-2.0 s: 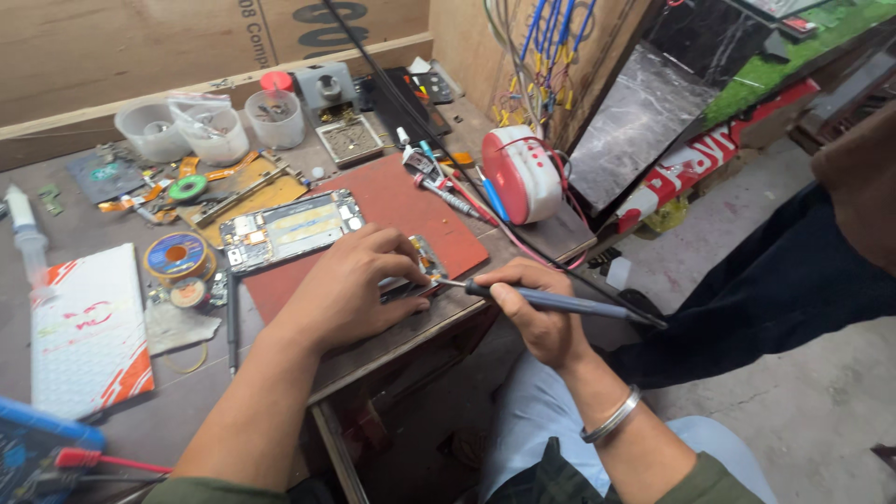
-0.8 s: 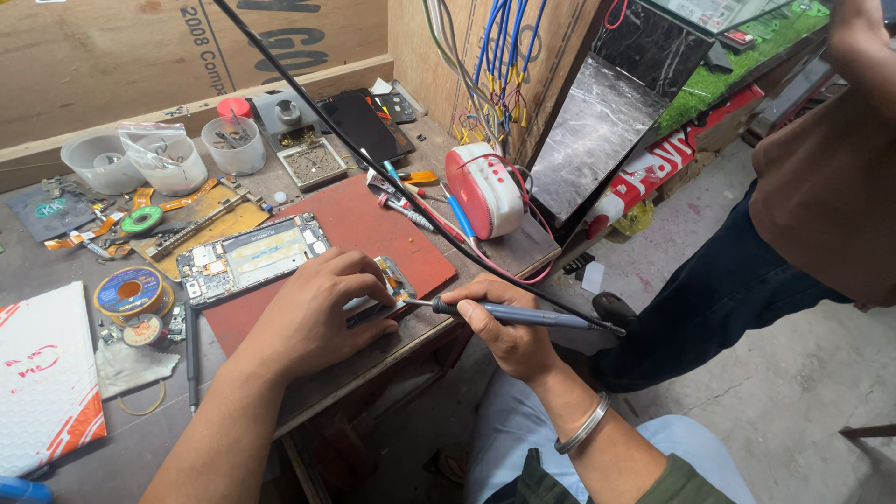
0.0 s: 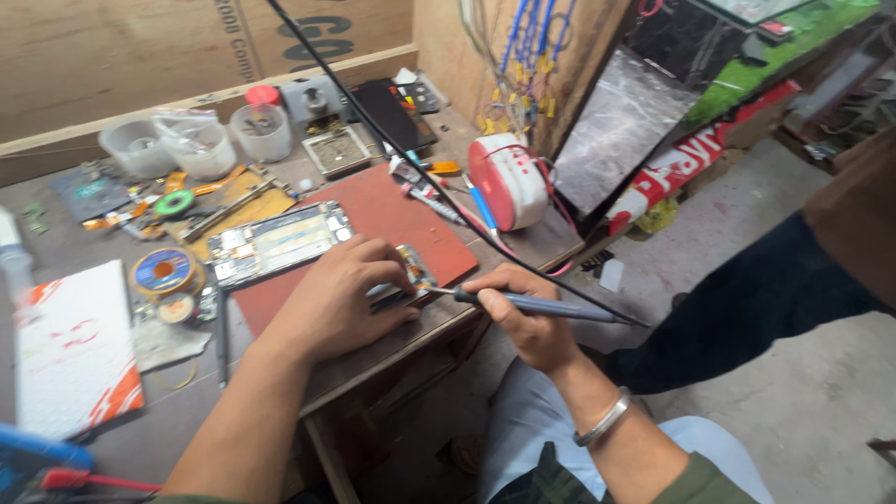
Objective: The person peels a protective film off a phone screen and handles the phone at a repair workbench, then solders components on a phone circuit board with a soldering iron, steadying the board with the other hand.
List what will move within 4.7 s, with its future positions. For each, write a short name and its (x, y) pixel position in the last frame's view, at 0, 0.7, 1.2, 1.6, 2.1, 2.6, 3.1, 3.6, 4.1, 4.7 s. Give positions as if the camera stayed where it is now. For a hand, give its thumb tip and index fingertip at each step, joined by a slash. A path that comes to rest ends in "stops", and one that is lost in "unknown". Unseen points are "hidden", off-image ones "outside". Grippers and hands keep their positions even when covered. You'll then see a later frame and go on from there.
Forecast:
grey-blue soldering iron: (532, 304) (531, 302) (532, 304) (531, 305) (534, 303) (535, 297) (533, 293) (538, 289) (536, 290) (547, 284)
left hand: (411, 318)/(404, 296) (407, 320)/(401, 295) (408, 321)/(401, 296) (408, 321)/(401, 296) (408, 322)/(401, 297) (414, 317)/(408, 294) (417, 316)/(415, 288) (413, 305)/(409, 276) (403, 284)/(392, 266) (372, 248)/(356, 247)
right hand: (487, 295)/(472, 292) (482, 297)/(468, 291) (482, 297)/(468, 289) (483, 299)/(469, 292) (483, 297)/(468, 292) (495, 287)/(477, 283) (502, 281)/(481, 278) (506, 277)/(483, 276) (508, 277)/(485, 277) (506, 271)/(483, 267)

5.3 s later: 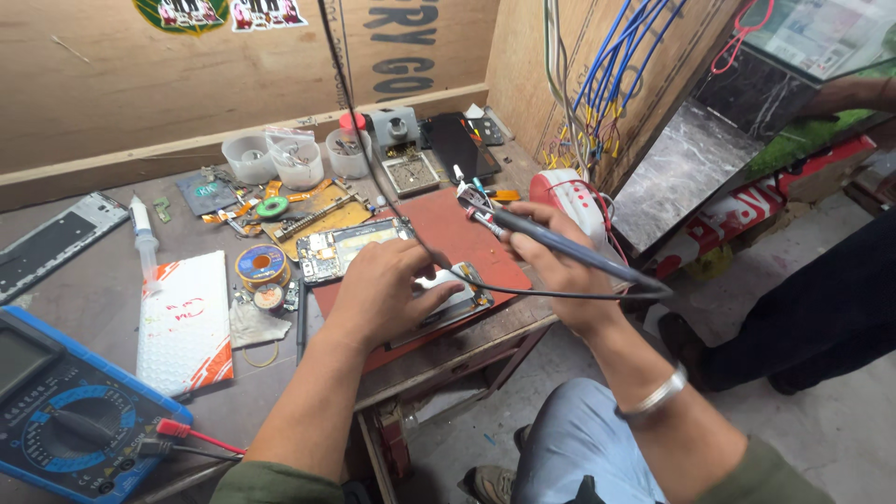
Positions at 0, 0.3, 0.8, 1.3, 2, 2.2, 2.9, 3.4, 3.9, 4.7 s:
grey-blue soldering iron: (552, 241) (461, 127) (412, 110) (415, 126) stops
silver-backed phone screen: (434, 304) (434, 304) (434, 304) (434, 304) (434, 304) (434, 304) (437, 306) (436, 306) (436, 304) (596, 372)
left hand: (455, 289)/(441, 270) (456, 271)/(433, 270) (452, 262)/(427, 267) (451, 277)/(430, 273) (466, 328)/(448, 288) (468, 339)/(447, 289) (457, 346)/(438, 262) (454, 348)/(426, 278) (455, 348)/(432, 278) (571, 415)/(661, 347)
right hand: (521, 236)/(517, 213) (434, 137)/(435, 119) (379, 107)/(380, 87) (482, 227)/(476, 190) (753, 474)/(736, 457) (764, 486)/(748, 468) (742, 480)/(726, 465) (740, 482)/(722, 466) (736, 481)/(719, 463) (696, 424)/(653, 403)

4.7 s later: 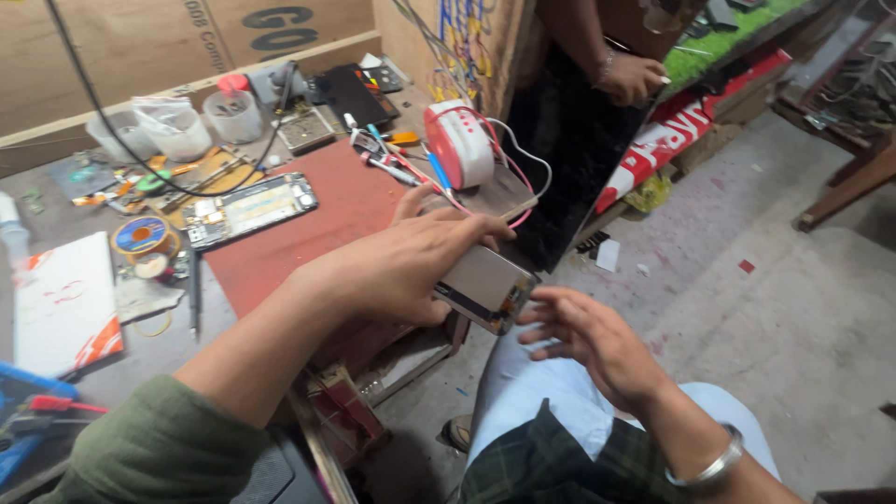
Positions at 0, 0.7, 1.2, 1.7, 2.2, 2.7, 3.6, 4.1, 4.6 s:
silver-backed phone screen: (470, 277) (458, 200) (345, 176) (334, 220) (332, 213) stops
left hand: (437, 316)/(506, 234) (405, 196)/(420, 157) (268, 131)/(304, 123) (334, 214)/(336, 199) (330, 207)/(325, 198) stops
right hand: (570, 310)/(538, 302) (494, 224)/(476, 219) (389, 159)/(386, 150) (366, 171)/(372, 154) (377, 193)/(371, 174) (379, 191)/(371, 179) (378, 187)/(372, 175) (376, 185)/(373, 177) (375, 186)/(379, 183)

